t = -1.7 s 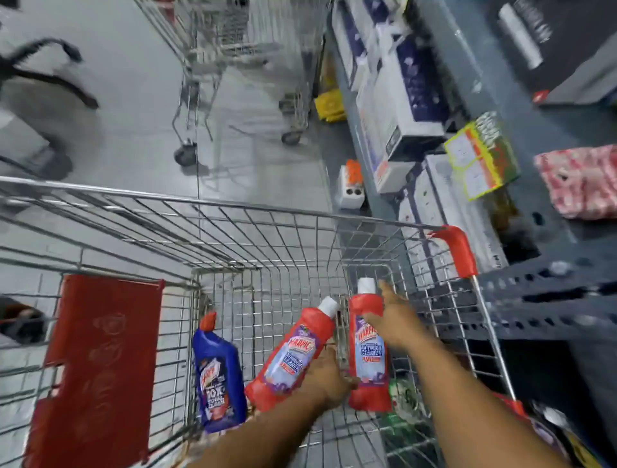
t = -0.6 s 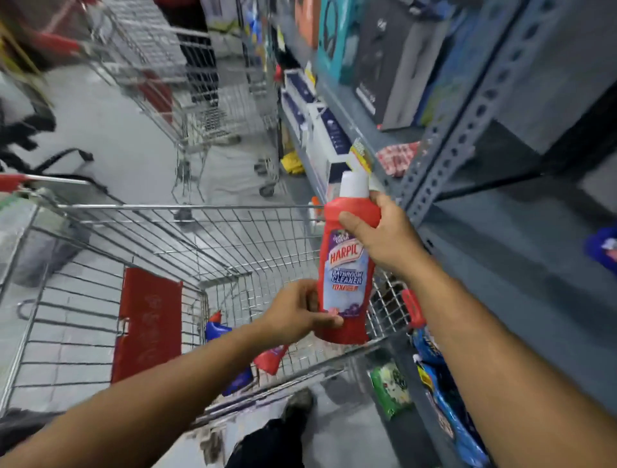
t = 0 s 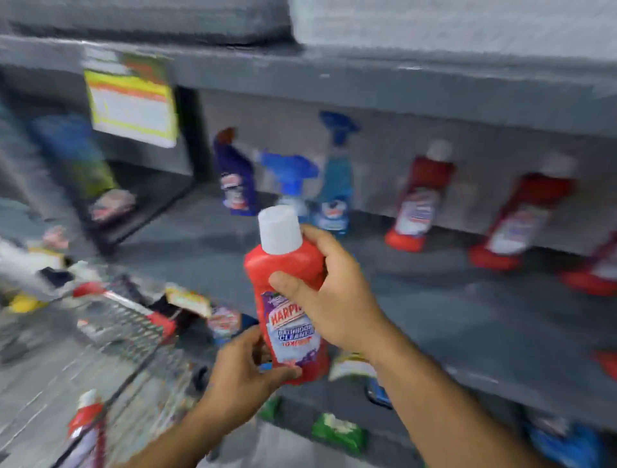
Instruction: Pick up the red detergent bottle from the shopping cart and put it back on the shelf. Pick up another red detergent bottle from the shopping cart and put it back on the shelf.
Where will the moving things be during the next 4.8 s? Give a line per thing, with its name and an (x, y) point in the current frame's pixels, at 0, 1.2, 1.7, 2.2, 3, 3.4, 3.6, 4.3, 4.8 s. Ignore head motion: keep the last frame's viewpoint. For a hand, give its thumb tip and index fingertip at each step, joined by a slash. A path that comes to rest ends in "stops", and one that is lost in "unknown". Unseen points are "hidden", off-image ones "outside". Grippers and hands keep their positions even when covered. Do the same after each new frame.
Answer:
red Harpic bottle with white cap: (288, 304) hidden hidden hidden hidden hidden hidden outside outside
red Harpic bottle with white cap: (87, 436) (87, 436) (87, 436) (84, 440) (76, 417) (18, 357) (40, 330) (444, 288) (497, 294)
left hand: (300, 377)/(289, 340) (391, 353)/(370, 323) (18, 426)/outside outside (63, 458)/(59, 465) (18, 429)/(17, 404) (43, 412)/(38, 377) (425, 348)/(424, 311) (441, 337)/(422, 296)

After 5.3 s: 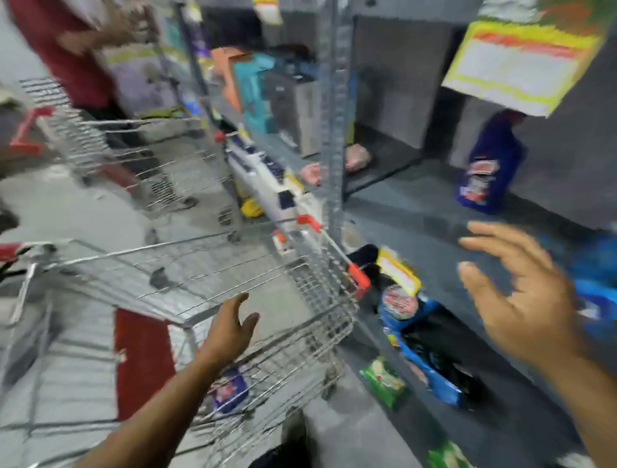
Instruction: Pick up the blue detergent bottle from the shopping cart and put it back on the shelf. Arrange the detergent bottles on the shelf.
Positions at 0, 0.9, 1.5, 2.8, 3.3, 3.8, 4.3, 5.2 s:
blue Harpic bottle with orange cap: (229, 389) (226, 390) (234, 336) (467, 237) (438, 219) (424, 221) stops
left hand: (257, 318)/(247, 299) (227, 397)/(221, 389) (231, 349)/(224, 347) (424, 260)/(442, 229) (387, 240)/(418, 211) (444, 291)/(476, 253) (484, 313)/(515, 271) outside
right hand: (466, 262)/(457, 244) (214, 358)/(220, 355) (226, 315)/(231, 308) (453, 258)/(507, 238) (418, 253)/(456, 224) (520, 341)/(568, 326) (524, 338)/(603, 328) outside

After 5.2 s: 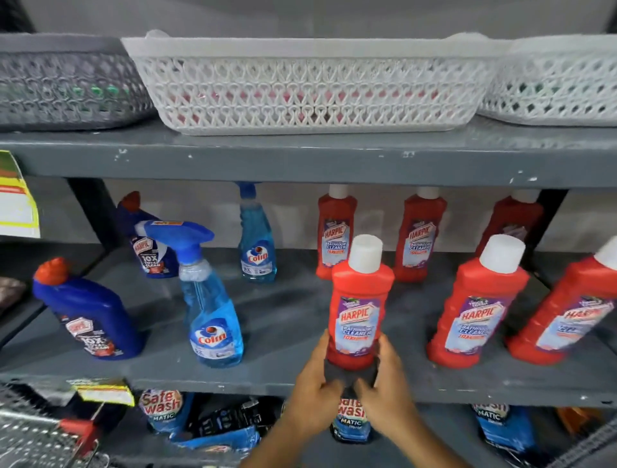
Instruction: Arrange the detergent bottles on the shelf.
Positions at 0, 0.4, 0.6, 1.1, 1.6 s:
red Harpic bottle with white cap: (477, 309) (477, 309) (477, 309) (460, 307) (446, 307)
red Harpic bottle with white cap: (358, 309) (331, 310) stops
left hand: (343, 386)/(346, 330) (311, 390)/(310, 326) (349, 408)/(361, 356) (444, 391)/(438, 328) (544, 394)/(510, 331)
right hand: (358, 386)/(363, 332) (347, 391)/(366, 332) (437, 395)/(468, 350) (463, 380)/(463, 327) (576, 371)/(590, 331)

